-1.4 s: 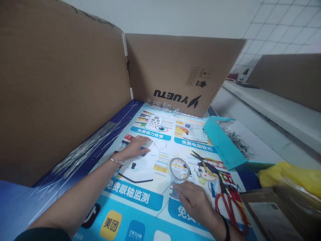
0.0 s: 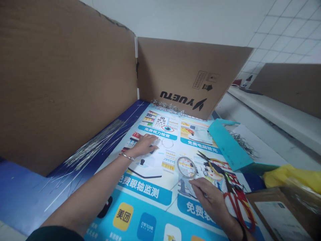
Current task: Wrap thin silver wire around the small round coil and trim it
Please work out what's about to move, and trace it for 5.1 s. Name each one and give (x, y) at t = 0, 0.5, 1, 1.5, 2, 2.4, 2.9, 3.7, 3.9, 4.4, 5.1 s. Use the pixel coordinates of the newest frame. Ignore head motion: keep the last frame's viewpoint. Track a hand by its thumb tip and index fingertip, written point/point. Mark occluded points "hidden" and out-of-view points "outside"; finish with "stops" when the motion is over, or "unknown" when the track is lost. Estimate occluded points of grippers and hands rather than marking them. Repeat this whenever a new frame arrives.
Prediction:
right hand: (195, 187)/(190, 184) (194, 186)/(188, 184) (192, 186)/(187, 184) (192, 185)/(187, 184) (200, 181)/(196, 178) (199, 184)/(195, 182) (199, 184)/(195, 181) (200, 186)/(197, 183) stops

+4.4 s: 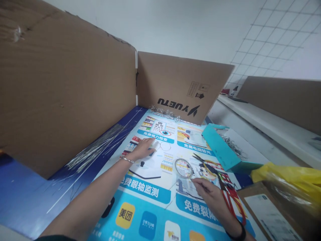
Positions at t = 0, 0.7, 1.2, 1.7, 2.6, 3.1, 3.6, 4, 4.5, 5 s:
left hand: (154, 150)/(156, 140) (153, 146)/(156, 140) (152, 144)/(155, 138) (151, 144)/(154, 138) (152, 144)/(154, 138) (152, 144)/(154, 138) (151, 146)/(155, 139) (152, 150)/(157, 146) (151, 154)/(154, 152) (134, 142)/(136, 141)
right hand: (196, 184)/(193, 183) (195, 184)/(192, 184) (196, 185)/(194, 184) (195, 185)/(192, 184) (196, 184)/(193, 184) (196, 184)/(193, 184) (195, 184)/(192, 183) (185, 168)/(180, 166) unknown

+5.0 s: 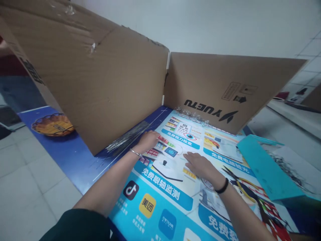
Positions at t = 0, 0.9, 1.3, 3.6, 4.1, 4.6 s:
left hand: (158, 140)/(160, 139) (147, 136)/(148, 138) (164, 141)/(160, 141) (171, 142)/(175, 144) stops

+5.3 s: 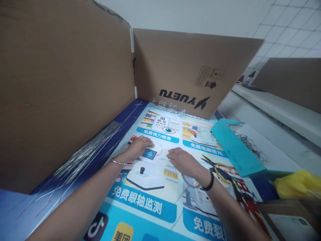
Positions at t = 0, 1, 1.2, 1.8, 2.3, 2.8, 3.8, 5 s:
thin silver wire ring: (169, 153) (168, 151) (168, 153) (168, 151) (168, 152) (170, 155) (175, 153) (175, 151)
left hand: (147, 145)/(154, 147) (147, 145)/(154, 146) (147, 146)/(154, 146) (147, 146)/(154, 146) (147, 146)/(155, 147) (152, 151)/(157, 149) (158, 162)/(161, 151) (157, 161)/(161, 151)
right hand: (171, 160)/(167, 159) (171, 158)/(169, 161) (171, 158)/(169, 160) (169, 156)/(168, 158) (169, 157)/(167, 159) (175, 159)/(170, 161) (180, 155)/(178, 156) (181, 154)/(177, 154)

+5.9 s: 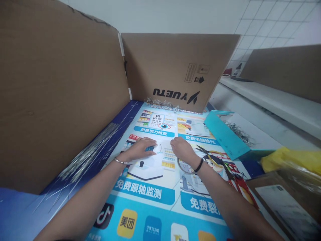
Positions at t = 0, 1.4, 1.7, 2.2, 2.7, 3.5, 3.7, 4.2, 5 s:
left hand: (155, 154)/(158, 146) (156, 153)/(158, 142) (156, 152)/(158, 140) (156, 151)/(158, 140) (155, 151)/(157, 137) (156, 150)/(157, 138) (156, 150)/(156, 138) (159, 154)/(163, 142) (158, 153)/(162, 145)
right hand: (174, 145)/(172, 147) (177, 143)/(169, 141) (178, 140)/(172, 136) (176, 146)/(174, 137) (175, 145)/(173, 137) (174, 145)/(173, 137) (174, 146)/(173, 137) (189, 133)/(186, 130) (183, 134)/(184, 131)

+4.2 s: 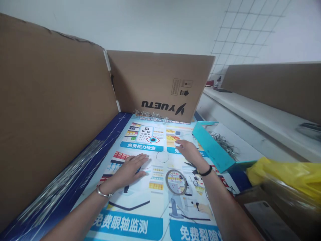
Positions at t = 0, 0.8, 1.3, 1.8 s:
right hand: (178, 147)/(174, 143) (173, 148)/(174, 144) (170, 144)/(170, 140) (170, 141)/(171, 138)

